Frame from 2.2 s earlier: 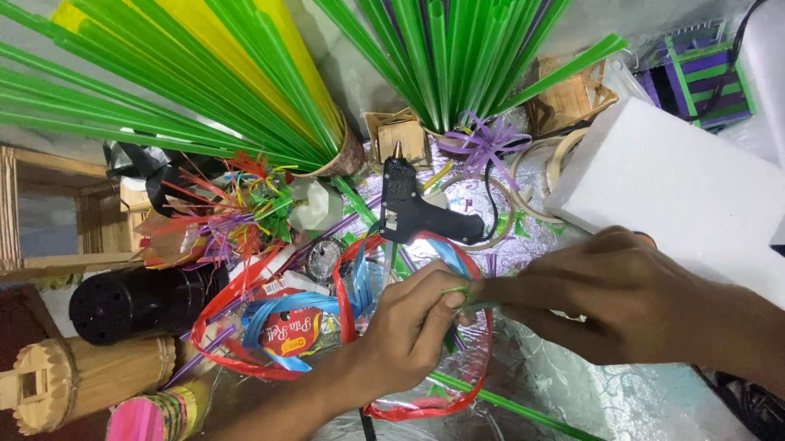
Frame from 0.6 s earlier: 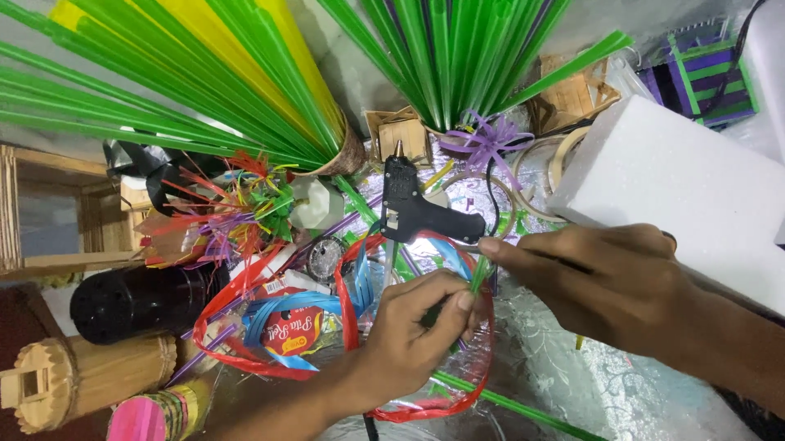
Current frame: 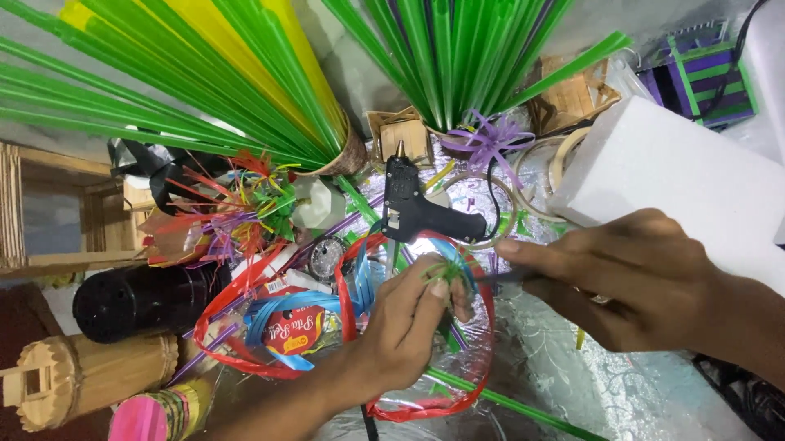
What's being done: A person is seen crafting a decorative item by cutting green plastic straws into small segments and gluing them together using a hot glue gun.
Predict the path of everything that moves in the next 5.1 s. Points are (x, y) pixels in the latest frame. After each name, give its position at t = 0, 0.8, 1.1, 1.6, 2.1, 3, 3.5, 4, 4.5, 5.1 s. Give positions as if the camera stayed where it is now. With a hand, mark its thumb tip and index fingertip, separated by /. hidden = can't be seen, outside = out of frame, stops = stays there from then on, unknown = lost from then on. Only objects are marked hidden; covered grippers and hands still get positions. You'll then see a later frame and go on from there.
short green straw with fringed end: (448, 277) (457, 300) (456, 302) (457, 293) (467, 289) (448, 294) (449, 293) (456, 302) (448, 287) (459, 305)
scissors with orange and black handles: (570, 269) (552, 290) (552, 287) (554, 277) (566, 253) (556, 273) (557, 278) (554, 282) (556, 274) (554, 282)
left hand: (441, 279)/(460, 303) (451, 300)/(467, 315) (450, 304)/(478, 305) (459, 297)/(477, 314) (463, 295)/(470, 327) (432, 296)/(454, 316) (434, 297)/(454, 316) (448, 301)/(469, 314) (434, 293)/(452, 312) (449, 302)/(468, 319)
right hand: (524, 284)/(511, 246) (506, 314)/(479, 292) (509, 316)/(477, 300) (518, 280)/(483, 289) (535, 265)/(498, 241) (513, 284)/(498, 272) (507, 300)/(481, 274) (514, 308)/(478, 299) (518, 290)/(497, 271) (513, 312)/(473, 294)

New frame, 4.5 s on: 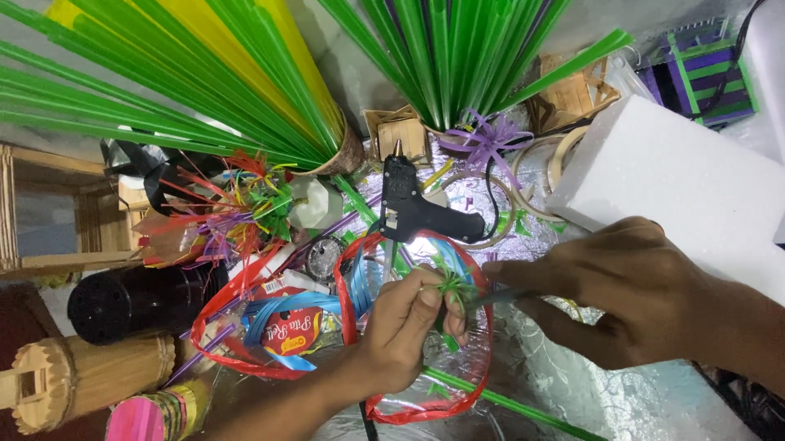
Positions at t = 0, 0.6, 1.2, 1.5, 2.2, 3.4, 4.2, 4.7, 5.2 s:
short green straw with fringed end: (449, 288) (460, 306) (460, 306) (464, 297) (464, 286) (451, 286) (459, 292) (458, 292) (461, 297)
left hand: (434, 294)/(452, 313) (449, 303)/(468, 320) (452, 303)/(480, 308) (456, 299)/(481, 302) (456, 295)/(468, 324) (443, 282)/(463, 289) (450, 292)/(474, 308) (453, 290)/(470, 321) (452, 289)/(478, 294)
right hand: (520, 292)/(498, 272) (514, 313)/(474, 296) (520, 307)/(484, 303) (522, 284)/(483, 287) (514, 271)/(478, 258) (536, 286)/(511, 259) (533, 290)/(483, 283) (531, 294)/(479, 285) (525, 300)/(474, 283)

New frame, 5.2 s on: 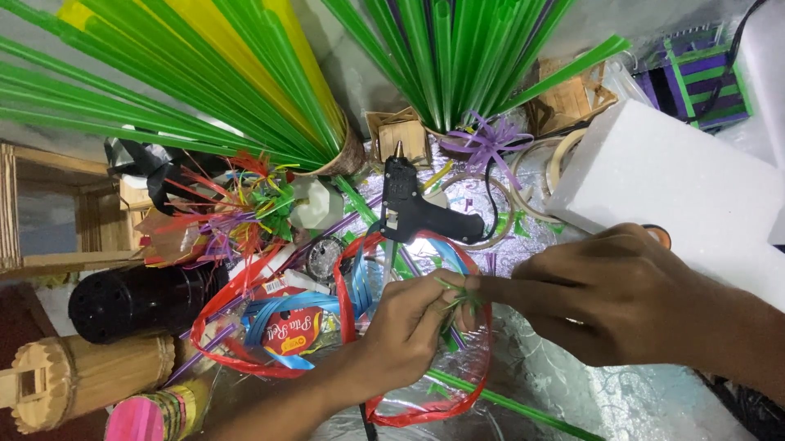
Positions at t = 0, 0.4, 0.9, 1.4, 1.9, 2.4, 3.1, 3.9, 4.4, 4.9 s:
short green straw with fringed end: (461, 296) (462, 294) (462, 295) (463, 305) (467, 297) (471, 291) (453, 278) (462, 289) (470, 288) (453, 274)
scissors with orange and black handles: (563, 273) (563, 272) (563, 273) (562, 279) (562, 270) (649, 234) (572, 268) (557, 272) (584, 248) (570, 266)
left hand: (452, 288)/(478, 293) (455, 289)/(470, 315) (456, 290)/(470, 311) (460, 297)/(473, 324) (466, 295)/(477, 325) (461, 291)/(470, 320) (448, 281)/(464, 293) (467, 295)/(474, 297) (466, 295)/(466, 310) (454, 284)/(450, 298)
right hand: (525, 299)/(475, 282) (530, 298)/(479, 273) (527, 300)/(480, 290) (523, 304)/(479, 297) (530, 289)/(482, 285) (596, 235)/(574, 207) (530, 292)/(503, 261) (521, 290)/(481, 284) (541, 258)/(505, 246) (528, 291)/(498, 255)

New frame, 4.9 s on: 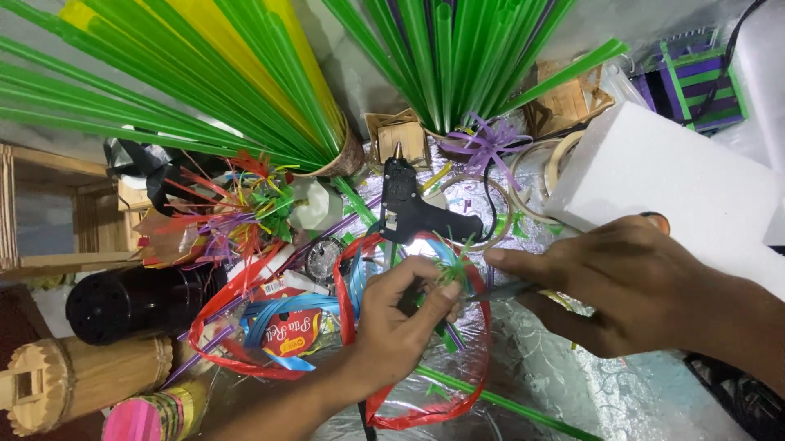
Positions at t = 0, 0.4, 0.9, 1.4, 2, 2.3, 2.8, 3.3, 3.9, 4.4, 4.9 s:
short green straw with fringed end: (453, 274) (461, 294) (461, 277) (459, 285) (450, 290) (443, 282) (455, 298) (454, 298) (455, 296) (466, 287) (448, 273)
scissors with orange and black handles: (569, 267) (559, 271) (602, 254) (575, 268) (564, 283) (570, 305) (554, 285) (551, 283) (555, 282) (564, 269) (624, 248)
left hand: (454, 284)/(450, 298) (471, 300)/(471, 301) (458, 287)/(463, 286) (455, 289)/(456, 283) (453, 290)/(446, 291) (450, 285)/(439, 289) (456, 300)/(453, 306) (466, 305)/(473, 291) (460, 302)/(459, 306) (464, 301)/(461, 313) (441, 285)/(450, 275)
right hand: (527, 291)/(498, 256) (524, 293)/(478, 281) (559, 255)/(536, 239) (535, 294)/(498, 276) (517, 305)/(478, 270) (529, 321)/(495, 313) (510, 305)/(467, 296) (515, 304)/(468, 298) (521, 296)/(475, 292) (527, 284)/(479, 272) (552, 253)/(544, 235)

